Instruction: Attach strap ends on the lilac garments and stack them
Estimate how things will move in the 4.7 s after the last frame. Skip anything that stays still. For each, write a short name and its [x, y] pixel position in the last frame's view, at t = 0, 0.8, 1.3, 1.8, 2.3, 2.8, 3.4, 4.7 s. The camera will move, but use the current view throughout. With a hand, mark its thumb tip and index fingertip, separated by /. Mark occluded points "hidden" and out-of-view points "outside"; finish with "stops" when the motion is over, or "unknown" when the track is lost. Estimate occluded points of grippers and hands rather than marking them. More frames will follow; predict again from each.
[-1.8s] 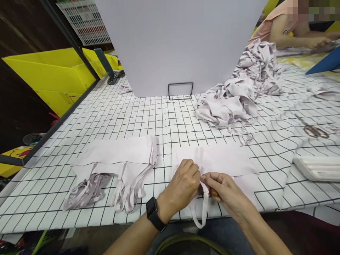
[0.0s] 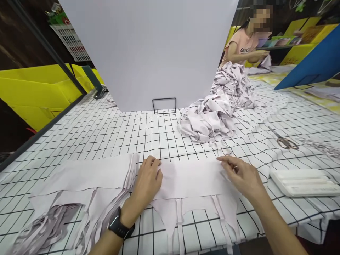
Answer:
lilac strappy bra top: [194, 186] [195, 187] hidden outside [59, 192] [66, 196] stops
lilac strappy bra top: hidden hidden hidden hidden hidden hidden [201, 140] [205, 184]
left hand: [158, 169]/[162, 167] [157, 168]/[158, 166] [130, 196]/[131, 191] outside [57, 170]/[65, 161] [58, 163]/[66, 156] [185, 148]/[190, 141] [178, 164]/[178, 167]
right hand: [221, 163]/[214, 161] [217, 163]/[222, 167] unknown

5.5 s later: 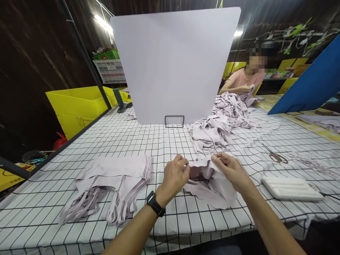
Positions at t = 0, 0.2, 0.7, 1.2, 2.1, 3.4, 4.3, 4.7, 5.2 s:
lilac strappy bra top: [211, 183] [205, 182] [207, 166] [197, 143] [243, 200] [216, 177] [198, 183] [203, 179] [267, 198]
small orange-handled tool: hidden hidden [242, 174] [259, 170] [317, 154] [250, 162] hidden hidden hidden
left hand: [186, 165]/[189, 169] [177, 153]/[180, 158] [159, 133]/[164, 135] [145, 113]/[146, 115] [155, 128]/[154, 131] [163, 148]/[164, 141] [169, 168]/[169, 164] [169, 157]/[165, 157] [153, 138]/[146, 128]
right hand: [210, 159]/[211, 161] [207, 178]/[212, 175] [230, 162]/[229, 157] [256, 125]/[249, 124] [280, 126]/[285, 138] [247, 150]/[240, 150] [209, 164]/[214, 167] [237, 152]/[240, 152] unknown

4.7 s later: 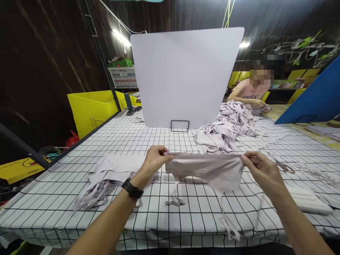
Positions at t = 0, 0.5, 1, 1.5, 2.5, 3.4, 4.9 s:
lilac strappy bra top: [206, 170] [254, 178] hidden [202, 181] [201, 178] [201, 178] [207, 194]
left hand: [175, 157]/[170, 157] [167, 133]/[161, 126] [165, 192]/[161, 189] [167, 168]/[170, 169] [181, 187]/[187, 178] [228, 193]/[229, 181] [234, 198]/[232, 180]

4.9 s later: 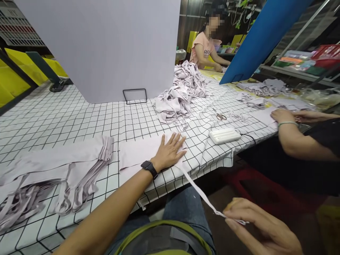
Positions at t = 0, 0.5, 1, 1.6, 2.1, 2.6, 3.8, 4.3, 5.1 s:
lilac strappy bra top: [150, 156] [151, 153] [150, 152] [150, 148] [153, 149] [151, 148] [151, 149] [151, 152] [153, 157]
small orange-handled tool: hidden hidden hidden [184, 178] [181, 163] [178, 159] hidden hidden hidden
left hand: [187, 151]/[186, 137] [191, 188]/[189, 187] [181, 189]/[186, 189] [173, 163]/[174, 164] [169, 152]/[171, 157] [170, 152]/[171, 158] [169, 154]/[170, 160] [170, 153]/[169, 158] [139, 176]/[140, 171]
right hand: [226, 215]/[223, 218] [191, 190]/[198, 196] [185, 189]/[185, 195] [179, 166]/[179, 174] [172, 151]/[175, 161] [171, 147]/[175, 159] [169, 151]/[177, 160] [170, 148]/[175, 160] [135, 204]/[137, 205]

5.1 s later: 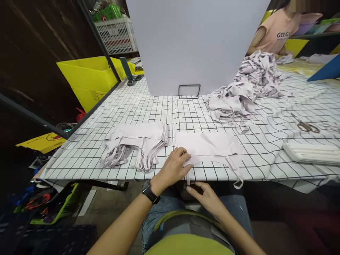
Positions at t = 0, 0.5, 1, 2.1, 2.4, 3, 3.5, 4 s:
lilac strappy bra top: [207, 150] [205, 154] [207, 152] [207, 145] [207, 142] [206, 141] [205, 142] [208, 145]
small orange-handled tool: hidden hidden [227, 222] [213, 175] [209, 165] [207, 158] [223, 166] hidden
left hand: [191, 163]/[192, 159] [192, 166]/[191, 159] [192, 166]/[194, 159] [195, 156]/[199, 154] [196, 151]/[199, 153] [196, 152]/[197, 159] [182, 153]/[191, 154] [189, 157]/[196, 153]
right hand: [186, 186]/[184, 188] [216, 229]/[219, 247] [230, 210]/[215, 194] [204, 159]/[204, 170] [200, 151]/[205, 163] [198, 145]/[206, 157] [212, 149]/[218, 163] [237, 134]/[240, 141]

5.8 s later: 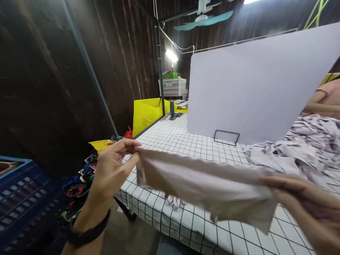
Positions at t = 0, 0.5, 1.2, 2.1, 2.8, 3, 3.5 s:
lilac strappy bra top: [205, 186] [173, 182] [177, 176] [163, 165] stops
lilac strappy bra top: hidden hidden hidden [272, 175] [278, 174] [285, 171] [262, 190]
left hand: [142, 153]/[142, 146] [148, 154]/[152, 151] [155, 151]/[160, 148] [256, 191]/[263, 196] [263, 165]/[267, 164] [257, 159]/[265, 159] [245, 165]/[252, 169]
right hand: [251, 192]/[246, 182] [195, 169]/[192, 170] [198, 166]/[197, 164] [280, 180]/[283, 178] [283, 173]/[284, 172] [320, 179]/[314, 175] [261, 177]/[250, 178]

